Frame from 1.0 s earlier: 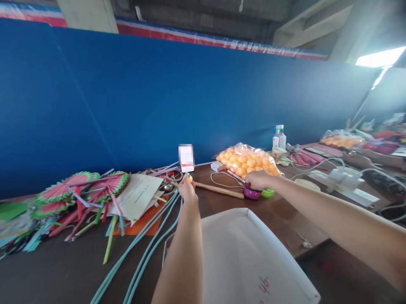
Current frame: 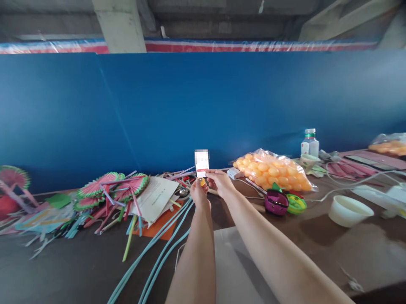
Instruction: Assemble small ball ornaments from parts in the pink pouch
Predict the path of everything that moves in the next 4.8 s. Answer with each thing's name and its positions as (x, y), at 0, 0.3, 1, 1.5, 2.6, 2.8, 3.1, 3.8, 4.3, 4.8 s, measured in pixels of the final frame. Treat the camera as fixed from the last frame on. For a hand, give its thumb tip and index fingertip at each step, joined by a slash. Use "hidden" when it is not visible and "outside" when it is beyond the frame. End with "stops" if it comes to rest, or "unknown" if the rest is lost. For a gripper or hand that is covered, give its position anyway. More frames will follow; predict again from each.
small metal pin: (206, 172) (209, 180) (207, 181) (208, 180) hidden hidden hidden hidden hidden hidden
left hand: (198, 179)/(199, 178) (199, 180)/(199, 179) (199, 181)/(200, 179) (208, 178)/(203, 178) (207, 178)/(204, 178) (203, 178)/(203, 178) stops
right hand: (205, 174)/(206, 172) (211, 179)/(211, 178) (208, 182)/(209, 181) (209, 182)/(209, 181) (212, 179)/(212, 179) (210, 181)/(211, 179) (210, 180)/(211, 181) (209, 181)/(209, 180) (208, 181)/(209, 182) (208, 181)/(210, 183)

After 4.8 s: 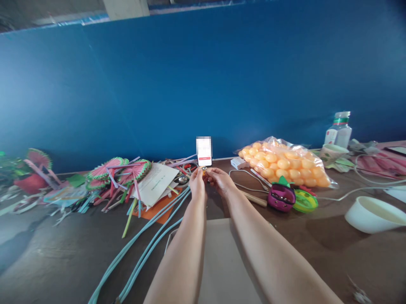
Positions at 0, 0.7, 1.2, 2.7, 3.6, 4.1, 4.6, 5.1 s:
small orange ball ornament: (204, 172) (204, 173) (205, 173) (205, 172) (204, 171) (203, 171) (200, 171) (195, 174)
wooden-handled hammer: (243, 195) (243, 195) (243, 195) (243, 195) (243, 195) (243, 195) (232, 192) (228, 175)
left hand: (201, 168)/(201, 166) (201, 167)/(201, 166) (201, 166)/(201, 166) (202, 165)/(202, 166) (202, 166)/(202, 165) (198, 166)/(200, 166) (199, 167)/(199, 168) (190, 172)/(192, 172)
right hand: (205, 170)/(208, 173) (206, 170)/(209, 172) (206, 169)/(209, 172) (206, 169)/(209, 171) (206, 169)/(209, 171) (210, 168)/(210, 169) (216, 185)/(217, 182) (214, 169)/(214, 164)

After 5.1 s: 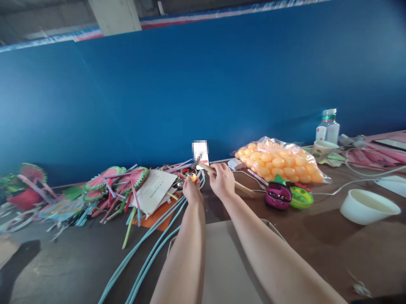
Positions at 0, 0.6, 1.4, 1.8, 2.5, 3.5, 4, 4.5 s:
small orange ball ornament: (193, 178) (192, 179) (191, 178) (191, 179) (191, 178) (192, 178) (195, 176) (203, 175)
wooden-handled hammer: (225, 177) (223, 180) (224, 180) (224, 181) (225, 180) (230, 190) (233, 193) (233, 193)
left hand: (188, 176)/(190, 176) (187, 176)/(188, 176) (186, 177)/(187, 177) (185, 177)/(187, 177) (186, 177)/(187, 176) (188, 174)/(191, 175) (186, 173)/(193, 173) (196, 169)/(201, 168)
right hand: (212, 172)/(211, 167) (208, 176)/(206, 171) (209, 176)/(207, 171) (209, 176)/(207, 172) (210, 175)/(208, 170) (216, 184)/(214, 181) (212, 178)/(210, 175) (201, 180)/(200, 170)

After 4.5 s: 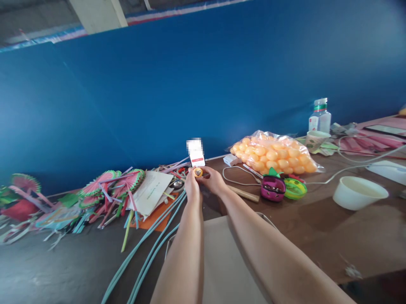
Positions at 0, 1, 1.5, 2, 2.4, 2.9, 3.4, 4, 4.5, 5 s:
left hand: (190, 168)/(196, 166) (195, 171)/(196, 172) (198, 172)/(199, 173) stops
right hand: (196, 179)/(195, 168) (206, 165)/(203, 161) (271, 180)/(270, 182) (272, 187)/(270, 189) (274, 188)/(269, 190) (276, 190)/(270, 191) (273, 190)/(273, 192) (274, 191)/(271, 192) (272, 186)/(272, 186) (271, 178)/(273, 177)

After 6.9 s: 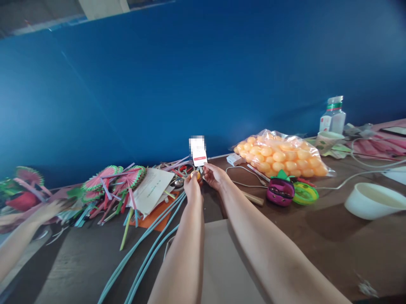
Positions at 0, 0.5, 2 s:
right hand: (204, 163)/(206, 165) (198, 167)/(199, 169) (196, 170)/(200, 171)

